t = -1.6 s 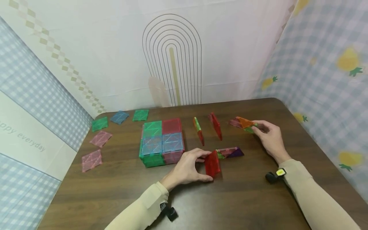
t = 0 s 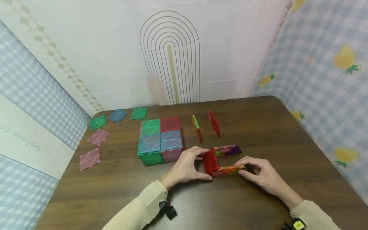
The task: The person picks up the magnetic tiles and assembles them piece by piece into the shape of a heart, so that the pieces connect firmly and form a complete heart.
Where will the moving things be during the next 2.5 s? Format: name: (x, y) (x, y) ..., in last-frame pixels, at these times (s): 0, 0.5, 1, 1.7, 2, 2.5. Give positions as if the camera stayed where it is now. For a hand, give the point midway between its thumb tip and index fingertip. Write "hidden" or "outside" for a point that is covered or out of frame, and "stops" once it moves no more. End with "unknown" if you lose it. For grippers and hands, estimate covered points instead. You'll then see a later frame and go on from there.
pink square magnetic tile: (90, 159) (90, 159) (90, 159) (91, 160) (90, 161) (116, 140)
left hand: (213, 164) (205, 146) (96, 138) (90, 162) (88, 162) (111, 143)
right hand: (238, 170) (238, 170) (239, 170) (244, 169) (245, 163) (243, 157)

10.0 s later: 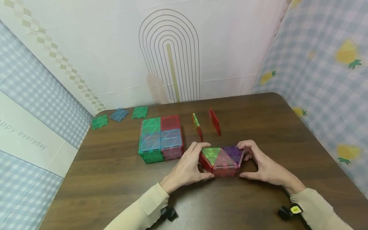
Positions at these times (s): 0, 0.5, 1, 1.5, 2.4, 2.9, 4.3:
red square magnetic tile: (206, 164) (199, 166) (178, 170) (153, 169) (146, 164) stops
green, pink and purple tile trapezoid: (223, 157) (217, 160) (195, 162) (170, 163) (163, 158) stops
pink square magnetic tile: (225, 172) (220, 175) (198, 178) (173, 178) (166, 174) stops
pink square magnetic tile: (240, 162) (237, 163) (213, 165) (188, 165) (182, 162) stops
red tile trapezoid: (215, 121) (215, 121) (215, 121) (215, 121) (215, 121) (215, 121) (241, 132)
green square magnetic tile: (140, 112) (140, 112) (140, 112) (140, 112) (140, 112) (140, 112) (132, 128)
left hand: (213, 160) (206, 165) (181, 170) (157, 171) (150, 163) (134, 142) (136, 131)
right hand: (240, 160) (233, 161) (214, 167) (190, 167) (199, 144) (219, 120) (249, 134)

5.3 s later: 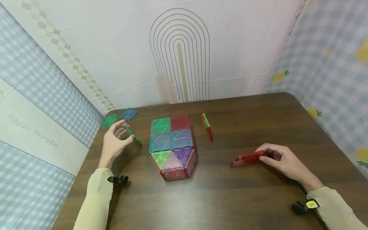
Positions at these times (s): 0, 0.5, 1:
green square magnetic tile: (133, 134) (137, 136) (149, 123)
left hand: (131, 128) (138, 133) (153, 123)

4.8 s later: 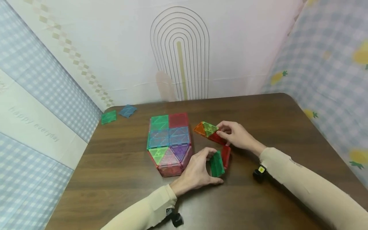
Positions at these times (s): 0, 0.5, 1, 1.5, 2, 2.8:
red tile trapezoid: (226, 157) (223, 157) (233, 161) (240, 168) (239, 167) (241, 170)
orange, green and red tile trapezoid: (209, 132) (207, 129) (217, 135) (233, 147) stops
right hand: (217, 132) (215, 130) (225, 135) (243, 148) (242, 147) (246, 150)

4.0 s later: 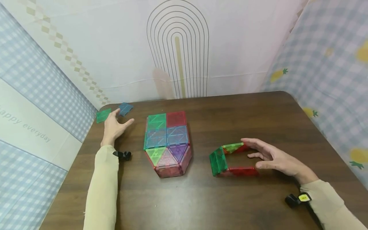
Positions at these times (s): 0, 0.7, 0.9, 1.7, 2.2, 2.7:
blue square magnetic tile: (125, 109) (128, 117) (130, 121) (127, 121) (130, 124) (129, 106)
left hand: (127, 114) (130, 125) (130, 127) (125, 123) (128, 127) (126, 109)

